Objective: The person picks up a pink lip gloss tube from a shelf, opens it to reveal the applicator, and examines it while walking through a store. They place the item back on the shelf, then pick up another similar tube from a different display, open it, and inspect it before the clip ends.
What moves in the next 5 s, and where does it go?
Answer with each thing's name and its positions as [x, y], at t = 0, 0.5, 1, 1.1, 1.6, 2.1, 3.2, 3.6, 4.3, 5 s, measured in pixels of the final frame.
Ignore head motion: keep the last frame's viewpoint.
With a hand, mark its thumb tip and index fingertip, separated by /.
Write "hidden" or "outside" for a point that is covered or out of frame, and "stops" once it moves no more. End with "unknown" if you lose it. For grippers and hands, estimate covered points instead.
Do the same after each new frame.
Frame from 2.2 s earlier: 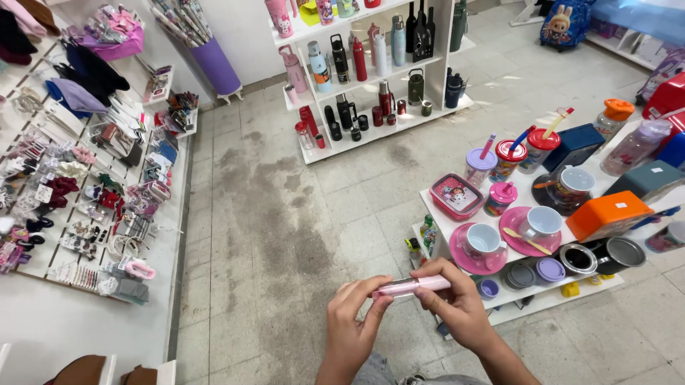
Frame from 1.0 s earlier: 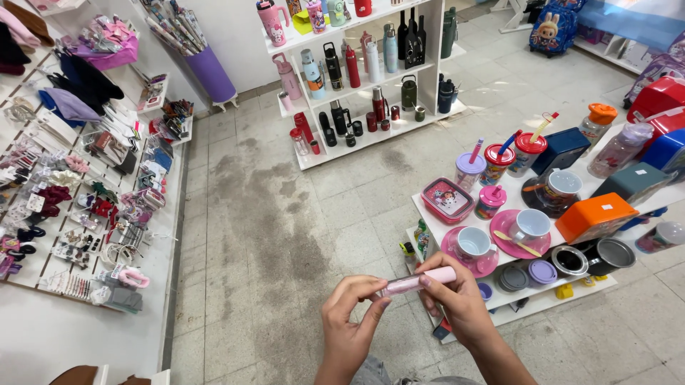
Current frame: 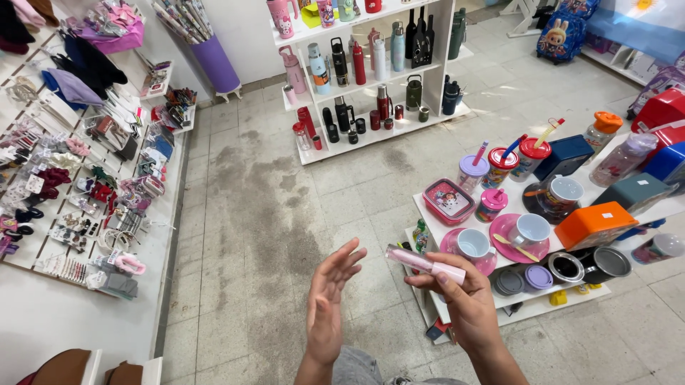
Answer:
pink lip gloss tube: [426, 264] [426, 281] [449, 291] [446, 293] [484, 241] [448, 258] [409, 261] [411, 273] [421, 278] [425, 283]
left hand: [319, 292]/[347, 249] [325, 297]/[363, 253] [370, 295]/[428, 286] [367, 277]/[422, 267] [288, 217]/[338, 170] [304, 234]/[334, 214] [392, 275]/[394, 260] [400, 289]/[400, 267] [413, 293]/[405, 276] [401, 296]/[397, 277]
right hand: [442, 274]/[428, 255] [451, 273]/[427, 270] [460, 243]/[446, 272] [459, 243]/[440, 269] [516, 197]/[488, 217] [467, 228]/[450, 235] [424, 253]/[411, 250] [414, 274]/[409, 271] [426, 270]/[420, 275] [442, 267]/[431, 273]

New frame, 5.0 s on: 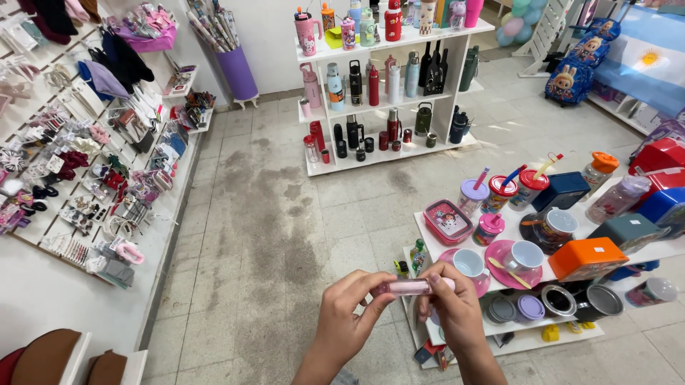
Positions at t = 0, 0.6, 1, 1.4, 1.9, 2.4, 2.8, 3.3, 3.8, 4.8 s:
pink lip gloss tube: [417, 287] [433, 278] [435, 254] [426, 284] [430, 258] [427, 265] [414, 291] [404, 288] [408, 296] [397, 286]
left hand: [394, 293]/[391, 276] [381, 292]/[398, 308] [355, 286]/[412, 279] [299, 260]/[356, 238] [316, 266]/[387, 252] [317, 252]/[373, 235] [384, 284]/[387, 261] [394, 301]/[396, 281] [399, 298]/[400, 287] [357, 275]/[378, 291]
right hand: [434, 276]/[424, 281] [447, 274]/[440, 275] [463, 267]/[445, 246] [452, 275]/[428, 272] [445, 270]/[434, 251] [470, 275]/[427, 254] [437, 283]/[430, 299] [413, 286]/[409, 285] [407, 304]/[404, 296] [406, 296]/[406, 276]

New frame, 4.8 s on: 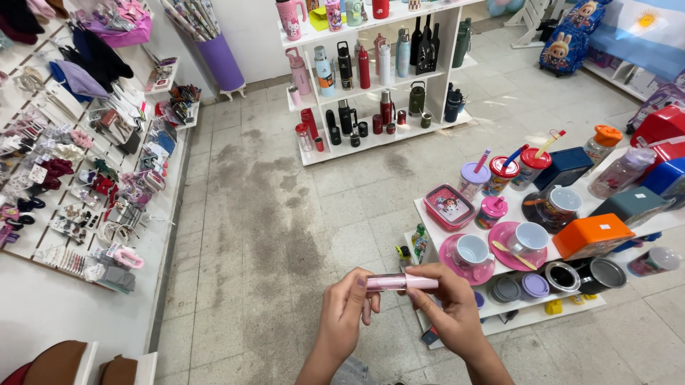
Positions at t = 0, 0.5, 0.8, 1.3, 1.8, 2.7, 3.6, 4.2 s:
pink lip gloss tube: [401, 282] [413, 282] [421, 266] [390, 277] [401, 277] [428, 276] [449, 276] [426, 279]
left hand: [360, 275]/[383, 289] [396, 297]/[389, 291] [326, 264]/[371, 280] [374, 283]/[399, 287] [360, 280]/[374, 252] [331, 260]/[357, 232] [299, 271]/[337, 235] [423, 312]/[418, 268]
right hand: [412, 292]/[410, 271] [420, 275]/[417, 269] [445, 264]/[434, 261] [407, 273]/[402, 276] [414, 267]/[407, 270] [432, 256]/[424, 258] [476, 261]/[448, 252] [432, 269]/[406, 254]

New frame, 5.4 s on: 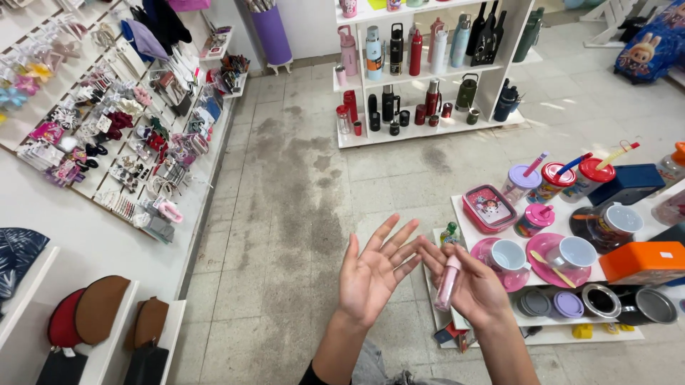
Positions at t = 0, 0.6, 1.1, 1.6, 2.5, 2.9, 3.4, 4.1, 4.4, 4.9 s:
pink lip gloss tube: [448, 282] [444, 271] [466, 261] [444, 270] [453, 270] [428, 285] [446, 279] [505, 231] [452, 255] [455, 254]
left hand: [355, 232]/[401, 216] [417, 260]/[447, 240] [366, 237]/[384, 216] [408, 256]/[417, 231] [443, 286]/[443, 262] [414, 269]/[410, 276] [436, 278]/[419, 286] [420, 266]/[413, 239] [417, 258]/[404, 223] [382, 264]/[375, 205]
right hand: [461, 246]/[448, 251] [459, 244]/[431, 231] [494, 243]/[485, 242] [463, 249]/[453, 248] [463, 258]/[456, 266] [429, 293]/[427, 283] [451, 267]/[447, 280] [530, 248]/[509, 237] [477, 264]/[454, 250] [470, 259]/[434, 251]

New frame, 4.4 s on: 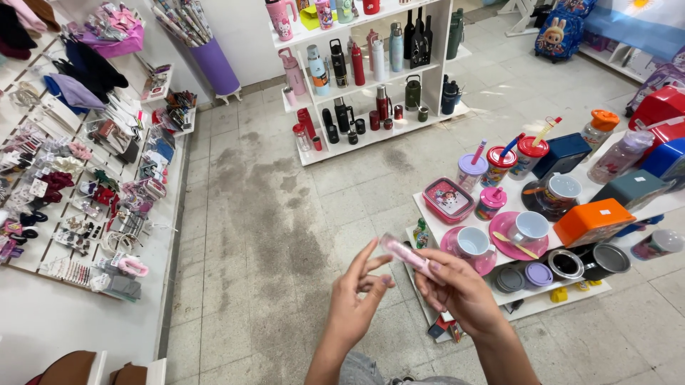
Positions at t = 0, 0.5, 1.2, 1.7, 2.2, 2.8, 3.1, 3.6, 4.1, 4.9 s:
pink lip gloss tube: [413, 260] [414, 259] [420, 256] [453, 250] [401, 300] [415, 268] [415, 264] [425, 263] [432, 263] [496, 242]
left hand: [380, 271]/[362, 238] [339, 287]/[330, 227] [427, 302]/[397, 234] [379, 284]/[346, 228] [405, 309]/[393, 247] [413, 305]/[418, 292] [383, 284]/[391, 270] [348, 301]/[403, 307] [336, 308]/[396, 278] [390, 304]/[356, 229]
right hand: [437, 264]/[415, 254] [428, 261]/[395, 260] [425, 266]/[412, 242] [449, 258]/[449, 224] [398, 310]/[381, 286] [415, 279]/[403, 263] [411, 274]/[401, 255] [416, 274]/[408, 252] [422, 280]/[415, 261] [477, 238]/[505, 208]

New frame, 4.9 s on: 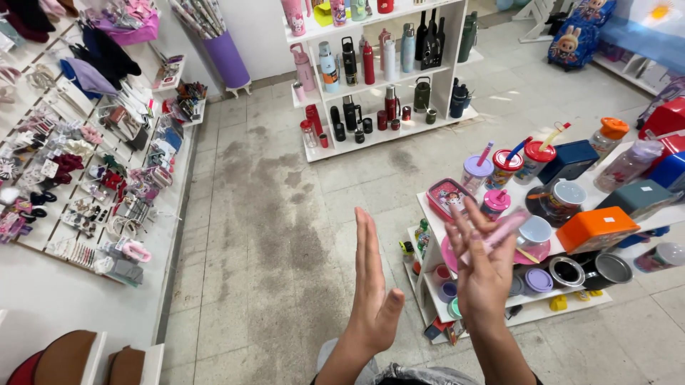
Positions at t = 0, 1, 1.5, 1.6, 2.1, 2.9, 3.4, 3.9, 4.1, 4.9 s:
pink lip gloss tube: [497, 236] [456, 226] [404, 255] [401, 257] [404, 264] [406, 284] [415, 266] [429, 266] [445, 235] [428, 238]
left hand: [390, 287]/[360, 216] [392, 239]/[348, 198] [410, 254]/[394, 219] [397, 254]/[392, 231] [394, 274]/[371, 259] [384, 270]/[388, 292] [390, 269]/[390, 254] [406, 280]/[401, 264] [360, 260]/[369, 233] [296, 252]/[294, 226]
right hand: [478, 232]/[508, 204] [447, 233]/[465, 199] [403, 266]/[400, 234] [397, 274]/[397, 240] [418, 266]/[410, 258] [412, 293]/[403, 278] [428, 271]/[421, 257] [441, 254]/[435, 261] [468, 239]/[458, 239] [454, 240]/[441, 242]

